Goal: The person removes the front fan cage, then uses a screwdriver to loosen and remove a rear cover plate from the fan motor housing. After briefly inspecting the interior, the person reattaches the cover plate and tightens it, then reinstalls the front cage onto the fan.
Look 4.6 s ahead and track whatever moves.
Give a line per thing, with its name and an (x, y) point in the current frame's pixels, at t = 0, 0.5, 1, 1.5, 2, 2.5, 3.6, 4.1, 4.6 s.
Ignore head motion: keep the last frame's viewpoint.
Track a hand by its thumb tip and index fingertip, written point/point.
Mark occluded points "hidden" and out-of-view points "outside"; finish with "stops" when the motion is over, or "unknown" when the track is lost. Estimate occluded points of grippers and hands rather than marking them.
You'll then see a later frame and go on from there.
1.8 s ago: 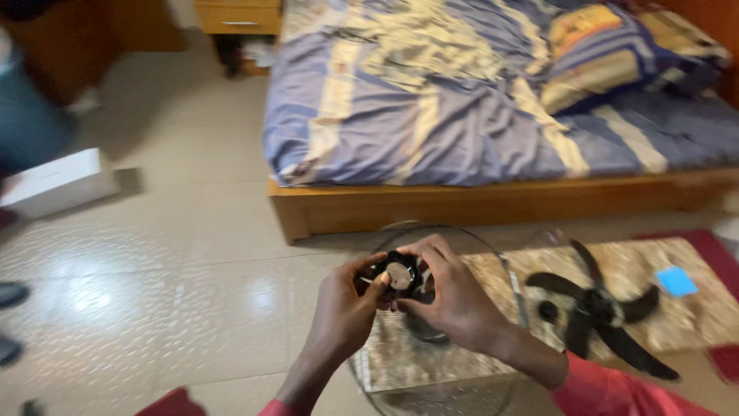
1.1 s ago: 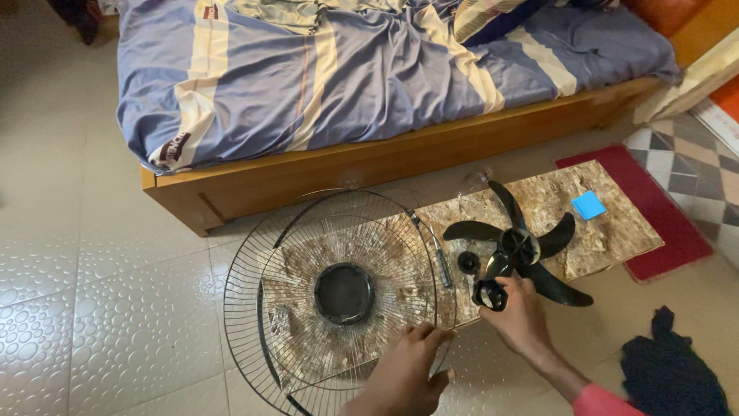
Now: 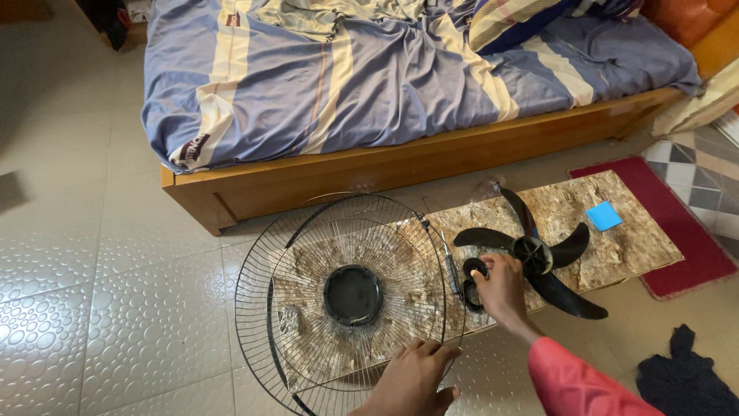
left hand: (453, 401)/(456, 353) (461, 396)/(464, 350) (247, 358)/(242, 314) unknown
right hand: (474, 273)/(483, 259) (470, 264)/(478, 259) (397, 222)/(395, 213) outside unknown

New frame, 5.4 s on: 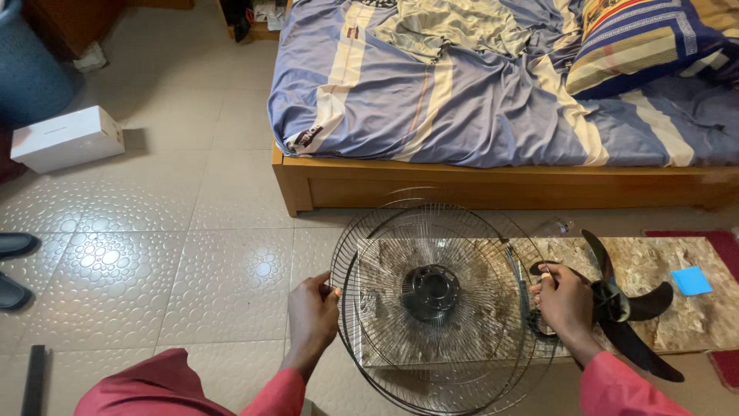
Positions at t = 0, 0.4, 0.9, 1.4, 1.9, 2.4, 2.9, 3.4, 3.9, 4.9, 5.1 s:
black pedestal fan body with motor and stand: (35, 379) (35, 379) (35, 379) (35, 379) (35, 379) (35, 379) (35, 379) (35, 379) (35, 379) outside outside
left hand: (336, 290)/(329, 273) (334, 295)/(333, 276) (330, 307)/(322, 277) (325, 310)/(323, 291) (329, 308)/(324, 290) (343, 315)/(328, 291) (322, 303)/(296, 280) outside unknown
right hand: (546, 274)/(541, 268) (543, 278)/(542, 266) (550, 266)/(535, 277) (547, 255)/(534, 270) (545, 278)/(541, 269) (543, 278)/(540, 274) (475, 229)/(472, 222) outside unknown

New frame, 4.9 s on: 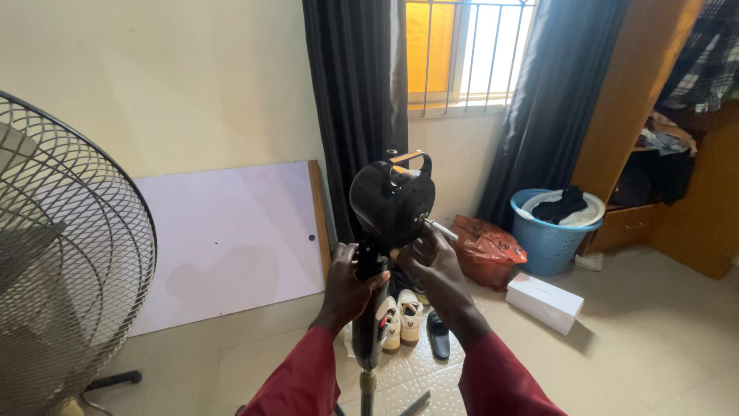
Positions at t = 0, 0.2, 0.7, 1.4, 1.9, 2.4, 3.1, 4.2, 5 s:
black pedestal fan body with motor and stand: (369, 300) (370, 312) (370, 307) (373, 306) (372, 303) (371, 284) (387, 285) stops
left hand: (388, 274)/(370, 252) (390, 276)/(366, 253) (400, 271)/(356, 254) (394, 286)/(367, 257) (393, 283)/(360, 263) (385, 306)/(356, 287) (560, 388)/(516, 354) unknown
right hand: (394, 255)/(402, 222) (389, 277)/(405, 246) (368, 310)/(382, 279) (380, 304)/(379, 270) (376, 298)/(379, 270) (454, 372)/(448, 346) outside unknown

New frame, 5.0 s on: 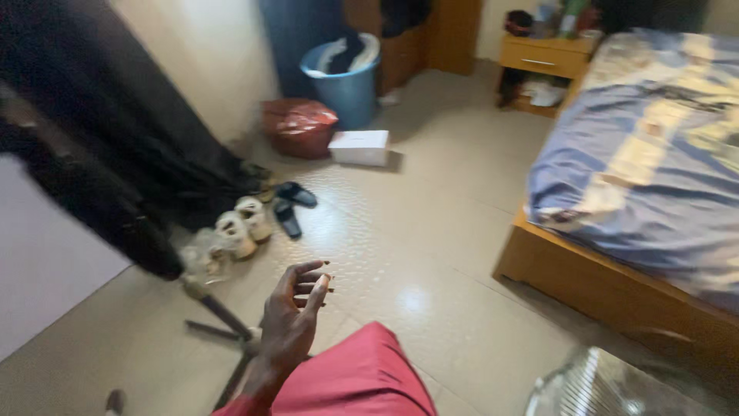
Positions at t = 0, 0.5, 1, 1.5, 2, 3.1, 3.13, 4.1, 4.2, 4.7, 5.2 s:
black pedestal fan body with motor and stand: (115, 225) (115, 225) (105, 183) (120, 190) (120, 183) (129, 185) stops
black-handled screwdriver: (452, 378) (241, 238) (202, 229) (196, 233) (194, 227) (175, 217) (175, 217) (177, 218) (177, 218) (175, 217) (169, 216)
left hand: (325, 279)/(321, 263) (154, 235)/(74, 228) (145, 205)/(109, 192) (152, 218)/(131, 190) (161, 208)/(127, 192) (169, 213)/(129, 189) stops

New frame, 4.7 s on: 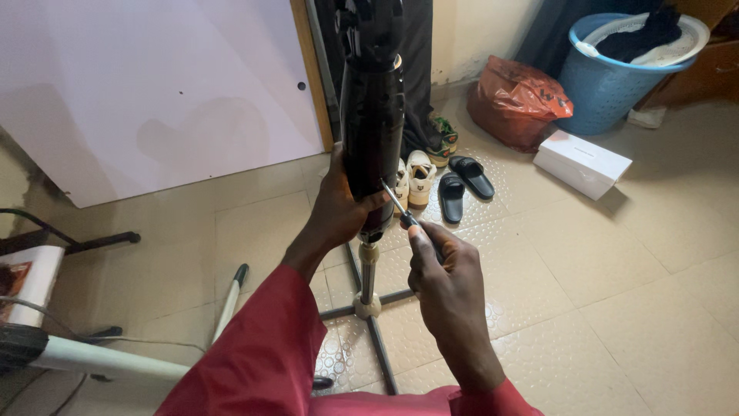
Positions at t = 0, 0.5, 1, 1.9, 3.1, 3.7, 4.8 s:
black-handled screwdriver: (408, 218) (408, 219) (408, 220) (406, 221) (413, 207) (411, 207) (394, 197)
right hand: (414, 233)/(401, 227) (413, 241)/(417, 210) (409, 240)/(417, 215) (408, 243)/(415, 215) (414, 212)/(406, 215) (411, 217)/(407, 200) (405, 226)/(403, 205)

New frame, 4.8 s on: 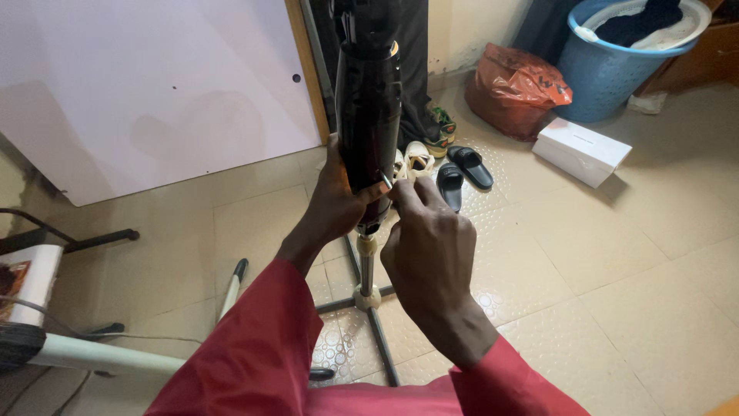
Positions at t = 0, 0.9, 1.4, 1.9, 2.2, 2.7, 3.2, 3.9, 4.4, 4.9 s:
black-handled screwdriver: (391, 187) (400, 215) (403, 213) (411, 204) (416, 197) (407, 203) (406, 208) (413, 200) (405, 205) (400, 217)
right hand: (403, 217)/(401, 196) (397, 223)/(385, 221) (402, 222)/(398, 210) (408, 210)/(411, 220) (414, 202)/(417, 207) (407, 204)/(412, 209) (411, 214)/(406, 216) (413, 207)/(411, 206) (410, 210)/(411, 207) (401, 224)/(395, 215)

